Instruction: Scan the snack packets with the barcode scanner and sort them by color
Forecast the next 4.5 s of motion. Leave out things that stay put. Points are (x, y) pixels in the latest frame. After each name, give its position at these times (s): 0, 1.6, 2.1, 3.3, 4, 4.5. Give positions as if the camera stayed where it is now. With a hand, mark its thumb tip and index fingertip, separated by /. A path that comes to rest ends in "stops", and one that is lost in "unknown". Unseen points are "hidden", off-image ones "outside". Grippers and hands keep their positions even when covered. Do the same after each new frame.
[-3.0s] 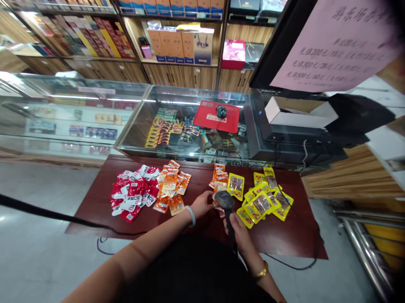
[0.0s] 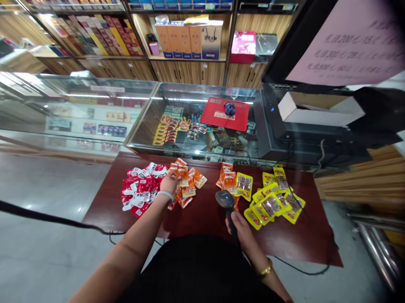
black handheld barcode scanner: (227, 205) (227, 205) (233, 205) (239, 199) (223, 203) (222, 206)
orange snack packet: (173, 173) (250, 176) stops
orange snack packet: hidden (200, 183) (229, 180) hidden hidden hidden
orange snack packet: hidden hidden (197, 176) (229, 183) stops
left hand: (182, 178)/(178, 177) (196, 184)/(193, 186) (222, 182)/(221, 183) (225, 193)/(222, 188) (180, 201)/(172, 188) (180, 191)/(180, 189)
right hand: (232, 213)/(229, 220) (233, 213)/(230, 219) (240, 214)/(235, 219) (244, 207)/(237, 211) (227, 211)/(225, 217) (228, 214)/(225, 218)

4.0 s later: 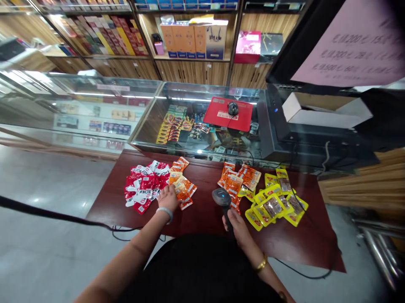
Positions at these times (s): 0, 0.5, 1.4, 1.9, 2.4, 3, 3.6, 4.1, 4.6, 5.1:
black handheld barcode scanner: (223, 203) (223, 205) (231, 205) (226, 205) (230, 206) (230, 206) (218, 207) (227, 207) (222, 203) (204, 199)
orange snack packet: (181, 190) (185, 190) (237, 186) (237, 186) hidden hidden hidden hidden hidden hidden
orange snack packet: hidden hidden (184, 185) (192, 180) (221, 182) (235, 179) (235, 179) (235, 179) hidden hidden
orange snack packet: hidden hidden hidden (196, 208) (196, 208) (196, 208) (200, 201) (220, 192) (232, 187) hidden
left hand: (181, 199)/(173, 186) (181, 189)/(181, 188) (209, 184)/(210, 177) (192, 182)/(189, 180) (218, 178)/(218, 178) (198, 192)/(195, 184) (199, 204)/(197, 200) (223, 197)/(220, 191) (184, 185)/(177, 181) (182, 190)/(176, 187)
right hand: (228, 211)/(226, 216) (228, 214)/(225, 218) (236, 213)/(232, 216) (231, 214)/(228, 218) (236, 215)/(231, 217) (236, 214)/(232, 221) (224, 214)/(221, 217) (232, 215)/(228, 219) (228, 210)/(226, 219) (208, 205)/(206, 205)

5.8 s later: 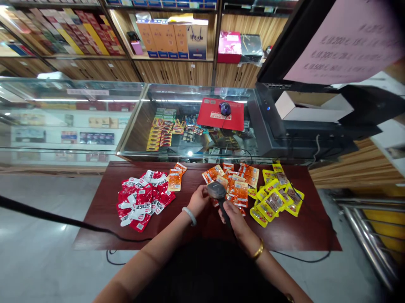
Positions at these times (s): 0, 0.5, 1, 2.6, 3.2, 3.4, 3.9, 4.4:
black handheld barcode scanner: (218, 196) (210, 198) (206, 200) (213, 210) (229, 216) (224, 217) (186, 218) (180, 207)
orange snack packet: (175, 180) (174, 180) (192, 177) (215, 177) hidden hidden hidden hidden
orange snack packet: (180, 169) (180, 169) (180, 169) (200, 180) (212, 194) hidden hidden hidden
red and white snack packet: hidden hidden hidden hidden hidden hidden (144, 215) (177, 200)
left hand: (210, 195)/(206, 191) (176, 184)/(168, 180) (190, 181)/(189, 182) (198, 182)/(198, 180) (201, 191)/(198, 188) (163, 201)/(157, 200) (142, 210)/(140, 209) (174, 202)/(172, 205)
right hand: (222, 203)/(219, 208) (215, 204)/(214, 210) (212, 206)/(208, 206) (219, 218)/(214, 220) (235, 225)/(235, 232) (230, 226)/(229, 231) (189, 229)/(189, 227) (184, 218)/(184, 212)

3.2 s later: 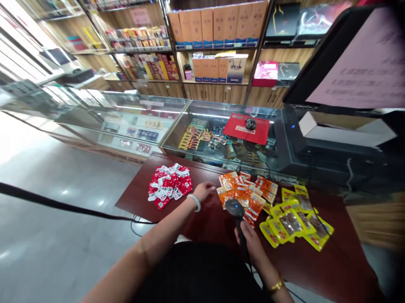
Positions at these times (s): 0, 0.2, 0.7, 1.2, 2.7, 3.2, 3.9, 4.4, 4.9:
black handheld barcode scanner: (237, 214) (231, 212) (199, 201) (197, 190) (206, 191) (206, 192) stops
red and white snack packet: hidden hidden (167, 194) (195, 188) (214, 180) (214, 180) (214, 180) (214, 180) hidden
red and white snack packet: hidden hidden hidden hidden hidden hidden (156, 170) (196, 172) (209, 178)
left hand: (215, 188)/(214, 185) (184, 187)/(179, 186) (167, 189)/(165, 189) (192, 190)/(189, 192) (198, 187)/(197, 189) (192, 187)/(191, 182) (165, 176)/(162, 176) (195, 177)/(198, 176) (192, 185)/(192, 180)
right hand: (240, 222)/(239, 231) (235, 219)/(233, 227) (200, 208)/(199, 211) (198, 197)/(198, 196) (208, 196)/(206, 200) (208, 198)/(208, 204) (205, 199)/(205, 203) stops

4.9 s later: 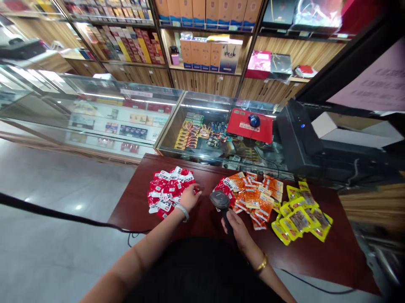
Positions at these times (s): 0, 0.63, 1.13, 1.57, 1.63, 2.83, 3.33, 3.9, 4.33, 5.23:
red and white snack packet: hidden (190, 186) (207, 197) hidden hidden hidden hidden hidden hidden hidden
red and white snack packet: hidden hidden hidden hidden hidden (203, 190) (205, 185) (211, 185) (237, 196) (237, 196)
red and white snack packet: hidden hidden hidden hidden hidden hidden (193, 198) (193, 198) (195, 197) (213, 198)
left hand: (200, 192)/(199, 186) (192, 196)/(193, 186) (208, 186)/(207, 187) unknown
right hand: (227, 212)/(223, 214) (226, 213)/(221, 213) (233, 217)/(227, 216) (234, 216)/(228, 215) (235, 217)/(229, 217) (231, 216)/(226, 217) (229, 216)/(224, 213) (232, 214)/(226, 215) (229, 216)/(224, 216) (229, 219)/(224, 217)

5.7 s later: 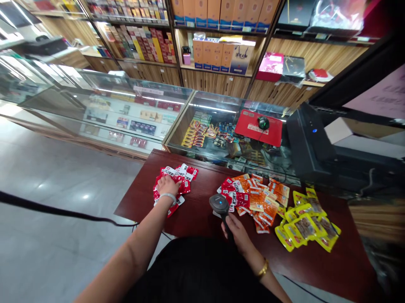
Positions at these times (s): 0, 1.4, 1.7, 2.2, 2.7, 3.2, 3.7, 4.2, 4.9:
black handheld barcode scanner: (221, 209) (223, 207) (223, 207) (224, 208) (231, 203) (232, 204) (227, 207) (230, 207) (225, 207)
red and white snack packet: hidden hidden hidden hidden (211, 193) (225, 188) hidden hidden hidden
red and white snack packet: hidden hidden (197, 185) (197, 185) (197, 185) (197, 185) (204, 182) (222, 181) (235, 185)
left hand: (181, 180)/(170, 178) (203, 184)/(202, 179) (193, 184)/(186, 176) (188, 192)/(189, 186) (213, 192)/(208, 192) (217, 190)/(216, 187) (202, 184)/(198, 182) (223, 184)/(219, 182) (191, 167)/(179, 163)
right hand: (226, 217)/(221, 216) (229, 214)/(224, 217) (228, 215)/(223, 214) (230, 216)/(225, 216) (236, 212)/(231, 215) (237, 212)/(232, 215) (232, 215)/(226, 213) (236, 216)/(229, 215) (231, 215)/(225, 213)

